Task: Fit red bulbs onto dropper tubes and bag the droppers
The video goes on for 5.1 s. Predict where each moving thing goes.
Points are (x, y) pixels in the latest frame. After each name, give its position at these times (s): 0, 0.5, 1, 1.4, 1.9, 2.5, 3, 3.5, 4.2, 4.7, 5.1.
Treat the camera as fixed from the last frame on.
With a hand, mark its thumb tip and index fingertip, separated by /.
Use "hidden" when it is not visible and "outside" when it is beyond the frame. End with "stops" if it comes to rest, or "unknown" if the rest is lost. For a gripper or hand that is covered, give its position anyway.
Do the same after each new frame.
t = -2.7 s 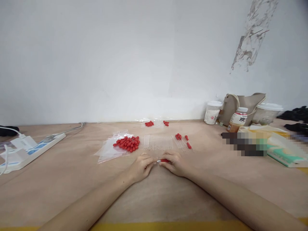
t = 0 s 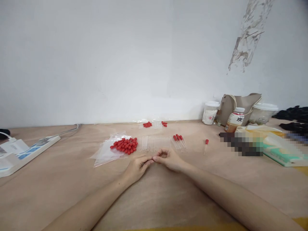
glass dropper with red bulb: (206, 145) (197, 142) (190, 141) (185, 139) stops
clear glass dropper tube: hidden hidden hidden hidden hidden hidden (187, 134) (180, 138) (160, 158) (161, 161) (161, 162)
left hand: (153, 160)/(156, 158) (152, 160)/(155, 159) (152, 161)/(156, 161) (152, 161)/(156, 162) (152, 162)/(156, 162) (152, 162)/(156, 162) (151, 162)/(154, 163) (151, 161)/(153, 154) (152, 160)/(154, 158) (154, 163)/(155, 164) (154, 166)/(154, 166)

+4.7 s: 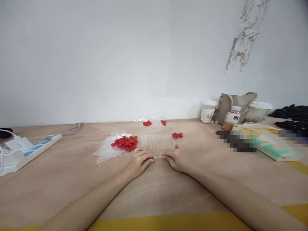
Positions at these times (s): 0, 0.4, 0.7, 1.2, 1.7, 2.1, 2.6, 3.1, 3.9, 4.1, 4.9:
red rubber bulb: (151, 158) (150, 159) (149, 161) (151, 161) (176, 127) (181, 134) (180, 134) (180, 134) hidden hidden hidden
clear glass dropper tube: (160, 157) (160, 158) (159, 160) (160, 159) (181, 134) (184, 140) (184, 141) hidden hidden hidden hidden
left hand: (153, 159)/(154, 160) (154, 161)/(154, 162) (154, 162)/(154, 163) (155, 162)/(154, 162) (148, 158)/(151, 153) (149, 159)/(153, 159) (149, 159)/(152, 160) (150, 159)/(152, 161) (150, 160)/(152, 162) (150, 159)/(151, 161) (133, 143)/(132, 142)
right hand: (164, 156)/(163, 158) (164, 158)/(164, 162) (163, 159)/(163, 163) (162, 158)/(162, 162) (180, 136)/(180, 140) (182, 137)/(183, 138) (180, 139)/(183, 138) (180, 138)/(180, 138) (176, 143)/(178, 143) (179, 144)/(180, 144) (177, 153)/(178, 156)

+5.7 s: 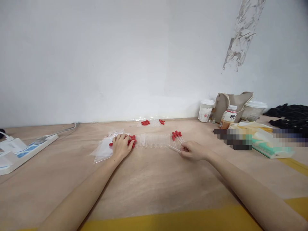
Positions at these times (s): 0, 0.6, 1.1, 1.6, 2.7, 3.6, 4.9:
clear glass dropper tube: (174, 149) (163, 159) (165, 155) (163, 153) (157, 155) (158, 161) (158, 161)
red rubber bulb: (130, 142) (145, 159) (145, 159) (144, 157) (147, 157) (149, 162) (149, 162)
left hand: (134, 140)/(132, 142) (143, 163)/(146, 160) (148, 158)/(147, 161) (148, 157)/(147, 159) (149, 158)/(150, 157) (153, 164)/(152, 164) (151, 164)/(149, 165)
right hand: (183, 151)/(185, 154) (171, 161)/(172, 160) (178, 150)/(182, 150) (169, 154)/(170, 150) (161, 156)/(161, 157) (162, 159)/(162, 162) (161, 161)/(162, 162)

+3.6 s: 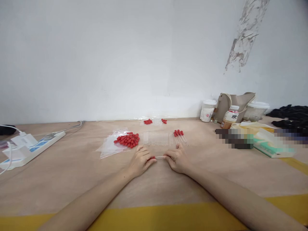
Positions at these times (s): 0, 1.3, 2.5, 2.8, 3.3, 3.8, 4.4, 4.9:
clear glass dropper tube: (161, 157) (160, 157) (183, 138) hidden hidden hidden hidden hidden
red rubber bulb: (152, 158) (152, 158) (180, 133) (181, 132) (181, 132) hidden hidden hidden
clear glass dropper tube: hidden hidden hidden hidden (173, 142) (168, 147) (160, 154) (163, 151)
left hand: (156, 160)/(154, 160) (154, 160)/(152, 161) (149, 157)/(151, 154) (149, 156)/(151, 154) (149, 156)/(151, 154) (138, 145)/(138, 145) (130, 133)/(132, 134) (135, 131)/(138, 127)
right hand: (165, 156)/(164, 159) (164, 157)/(164, 158) (179, 136)/(182, 140) (175, 139)/(176, 141) (176, 145)/(178, 146) unknown

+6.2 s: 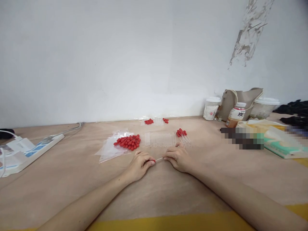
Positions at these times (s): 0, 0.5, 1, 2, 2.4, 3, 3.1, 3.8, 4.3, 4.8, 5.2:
red rubber bulb: (153, 161) (150, 162) (151, 164) (178, 133) (178, 134) (175, 133) stops
clear glass dropper tube: hidden hidden hidden hidden hidden hidden hidden (173, 141) (162, 156) (161, 155) (162, 151)
left hand: (155, 161)/(156, 164) (156, 162)/(155, 164) (157, 164)/(155, 165) (152, 162)/(154, 151) (153, 161)/(155, 157) (153, 162)/(155, 158) (153, 162)/(155, 158) (149, 156)/(149, 152) (133, 133)/(135, 133) unknown
right hand: (166, 157)/(164, 159) (165, 158)/(166, 162) (164, 160)/(166, 165) (178, 134)/(178, 134) (178, 136)/(178, 136) (176, 137)/(177, 140) (175, 137)/(177, 141) (175, 138)/(176, 142) (169, 157)/(171, 157) (164, 155)/(166, 155) (166, 152)/(167, 153)

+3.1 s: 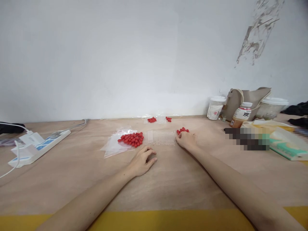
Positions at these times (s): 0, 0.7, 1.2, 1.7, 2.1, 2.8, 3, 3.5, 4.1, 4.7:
clear glass dropper tube: hidden (176, 140) (164, 153) (163, 152) (165, 149) (164, 148) (164, 149) (165, 152) stops
red rubber bulb: hidden hidden hidden hidden (145, 128) (154, 150) (155, 150) (156, 154) stops
left hand: (156, 158)/(158, 155) (152, 153)/(152, 150) (136, 131)/(138, 131) unknown
right hand: (178, 136)/(180, 140) (177, 136)/(179, 140) (172, 154)/(173, 155) (167, 153)/(168, 153) (169, 149)/(169, 151) (170, 149)/(166, 150) (169, 150)/(165, 151) (168, 152)/(163, 152) (166, 153)/(164, 156) (164, 154)/(162, 157)

